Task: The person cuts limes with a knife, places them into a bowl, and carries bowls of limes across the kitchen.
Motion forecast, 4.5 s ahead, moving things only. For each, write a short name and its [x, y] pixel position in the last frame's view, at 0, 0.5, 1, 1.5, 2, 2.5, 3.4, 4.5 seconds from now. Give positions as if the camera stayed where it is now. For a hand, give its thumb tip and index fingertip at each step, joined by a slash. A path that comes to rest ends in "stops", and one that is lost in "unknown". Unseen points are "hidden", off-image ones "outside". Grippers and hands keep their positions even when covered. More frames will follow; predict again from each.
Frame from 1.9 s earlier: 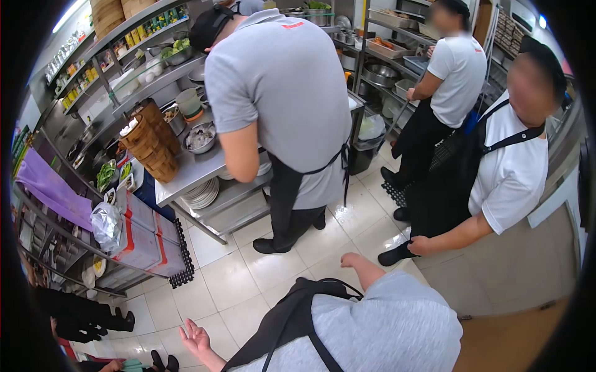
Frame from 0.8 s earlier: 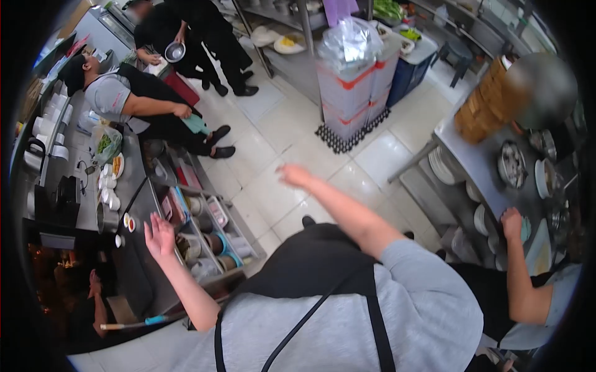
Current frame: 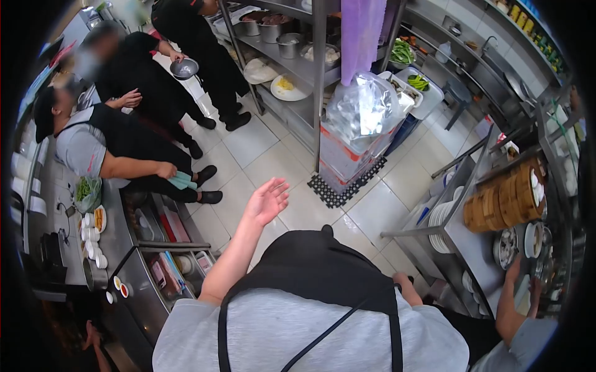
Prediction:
left hand: [271, 179]/[283, 180] [245, 145]/[254, 145] [222, 111]/[229, 111] [207, 79]/[214, 80] [171, 87]/[176, 86] [181, 56]/[186, 56] [156, 72]/[158, 73] [149, 69]/[149, 71]
right hand: [389, 278]/[394, 279] [366, 100]/[377, 95] [309, 113]/[310, 107] [258, 82]/[257, 78] [222, 68]/[222, 65] [212, 52]/[213, 51] [167, 52]/[166, 53] [166, 40]/[169, 39]

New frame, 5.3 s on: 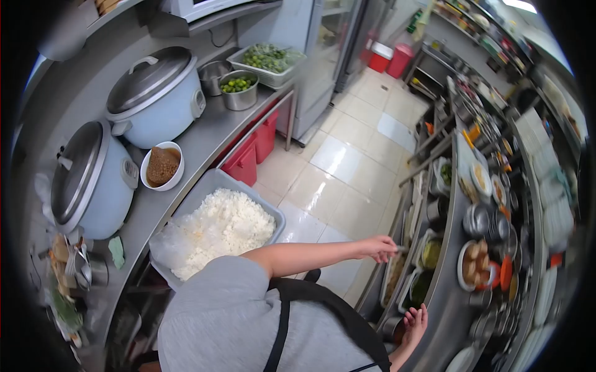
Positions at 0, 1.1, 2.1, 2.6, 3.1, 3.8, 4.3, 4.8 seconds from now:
steel knife: hidden [287, 38] [279, 40] [286, 28] [283, 32] [285, 32] [284, 36] [290, 26]
left hand: [392, 246]/[391, 249] [308, 78]/[308, 82] [276, 54]/[275, 52] [268, 43]/[263, 43] [269, 42]/[266, 42] [269, 44]/[265, 43] [258, 51]/[258, 52] [281, 47]/[277, 47]
right hand: [422, 310]/[423, 304] [350, 94]/[348, 92] [284, 46]/[283, 45] [289, 40]/[283, 36] [291, 46]/[285, 44] [293, 46]/[287, 44] [292, 49]/[285, 47] [296, 40]/[291, 38]

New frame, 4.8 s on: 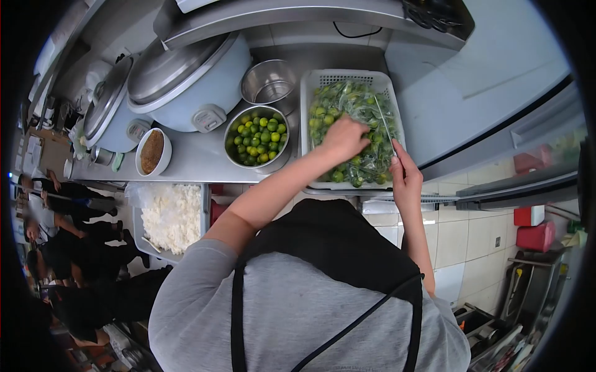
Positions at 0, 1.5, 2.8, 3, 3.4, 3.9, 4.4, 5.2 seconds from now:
steel knife: [387, 132] [361, 127] [391, 142] [393, 142] [365, 149] [361, 133] [352, 138] [393, 136]
small green lime: hidden hidden hidden hidden [342, 121] [349, 134] [341, 129] hidden
left hand: [365, 139]/[363, 130] [350, 136]/[349, 125] [346, 143]/[347, 135] [361, 145]/[364, 134] [339, 124]/[342, 114] [347, 141]/[346, 130] [340, 133]/[340, 125] [354, 131]/[355, 123]
right hand: [395, 159]/[395, 144] [368, 159]/[368, 140] [397, 172]/[398, 155] [396, 172]/[397, 156] [373, 178]/[372, 161] [370, 162]/[370, 145] [364, 166]/[362, 149] [399, 167]/[401, 150]

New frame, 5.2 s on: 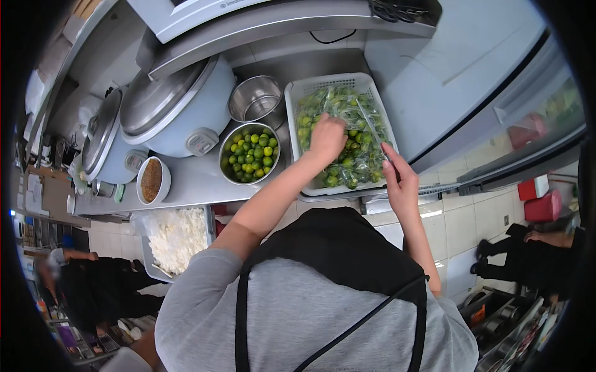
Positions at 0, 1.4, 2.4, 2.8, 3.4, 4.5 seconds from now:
steel knife: [374, 133] [341, 146] [377, 140] [339, 148] [351, 137] [374, 144]
small green lime: hidden hidden [342, 134] [319, 131] [341, 148] hidden
left hand: [342, 135]/[341, 127] [330, 143]/[327, 131] [342, 140]/[348, 128] [316, 135]/[316, 123] [339, 154]/[338, 142] [299, 138]/[298, 133]
right hand: [388, 163]/[388, 146] [358, 174]/[354, 158] [386, 168]/[385, 151] [357, 176]/[354, 161] [360, 161]/[359, 144] [382, 171]/[382, 152]

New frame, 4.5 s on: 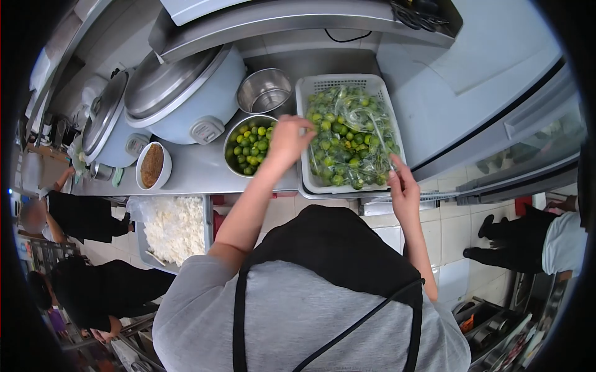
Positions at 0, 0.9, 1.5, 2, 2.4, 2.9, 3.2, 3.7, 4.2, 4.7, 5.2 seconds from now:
steel knife: [385, 147] [359, 135] [342, 144] [355, 150] [350, 135] [350, 142] [350, 147] [350, 155] stops
small steel pot of limes: [251, 146] [251, 146] [251, 146] [251, 146] [254, 149] [248, 164] [220, 214] [183, 298] [150, 284] [123, 257] [106, 253]
small green lime: hidden [326, 128] [327, 128] [295, 127] hidden hidden hidden hidden hidden hidden hidden
left hand: [310, 134]/[309, 129] [319, 132]/[326, 121] [328, 133]/[326, 122] [290, 130]/[292, 124] [235, 163]/[229, 164] [241, 184]/[234, 185] [217, 236]/[211, 231] [185, 314]/[180, 306] [157, 301]/[153, 299] [131, 269]/[128, 268] [112, 263]/[111, 261]
right hand: [390, 174]/[392, 156] [371, 163]/[370, 146] [358, 170]/[354, 152] [371, 172]/[368, 156] [369, 153]/[363, 138] [330, 149]/[326, 135] [312, 152]/[310, 142] [302, 179]/[305, 169] [295, 180]/[301, 173] [128, 245]/[123, 237] [106, 231]/[103, 223]

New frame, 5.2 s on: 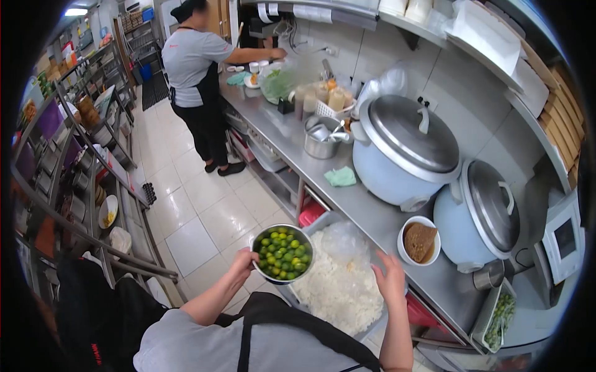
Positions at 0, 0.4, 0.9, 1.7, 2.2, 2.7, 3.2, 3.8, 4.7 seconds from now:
small steel pot of limes: [282, 253] [218, 204] [180, 169] [271, 106] [277, 104] [282, 115] [281, 111] [275, 101] [271, 102]
large steel pot of limes: hidden [266, 57] [266, 57] [266, 57] [266, 57] [266, 57] [253, 45] [237, 50] [236, 84]
left hand: [259, 258]/[258, 253] [202, 214]/[200, 212] [169, 178]/[166, 177] [263, 114]/[263, 111] [252, 59]/[253, 62] [258, 58]/[257, 59] [247, 48]/[245, 48] [224, 53]/[224, 51] [224, 86]/[222, 83]
right hand: [373, 268]/[378, 255] [348, 286]/[350, 282] [277, 181]/[283, 175] [279, 130]/[282, 131] [282, 126]/[290, 126] [284, 130]/[288, 134] [282, 125]/[287, 130] [281, 121]/[287, 123] [277, 124]/[281, 129]

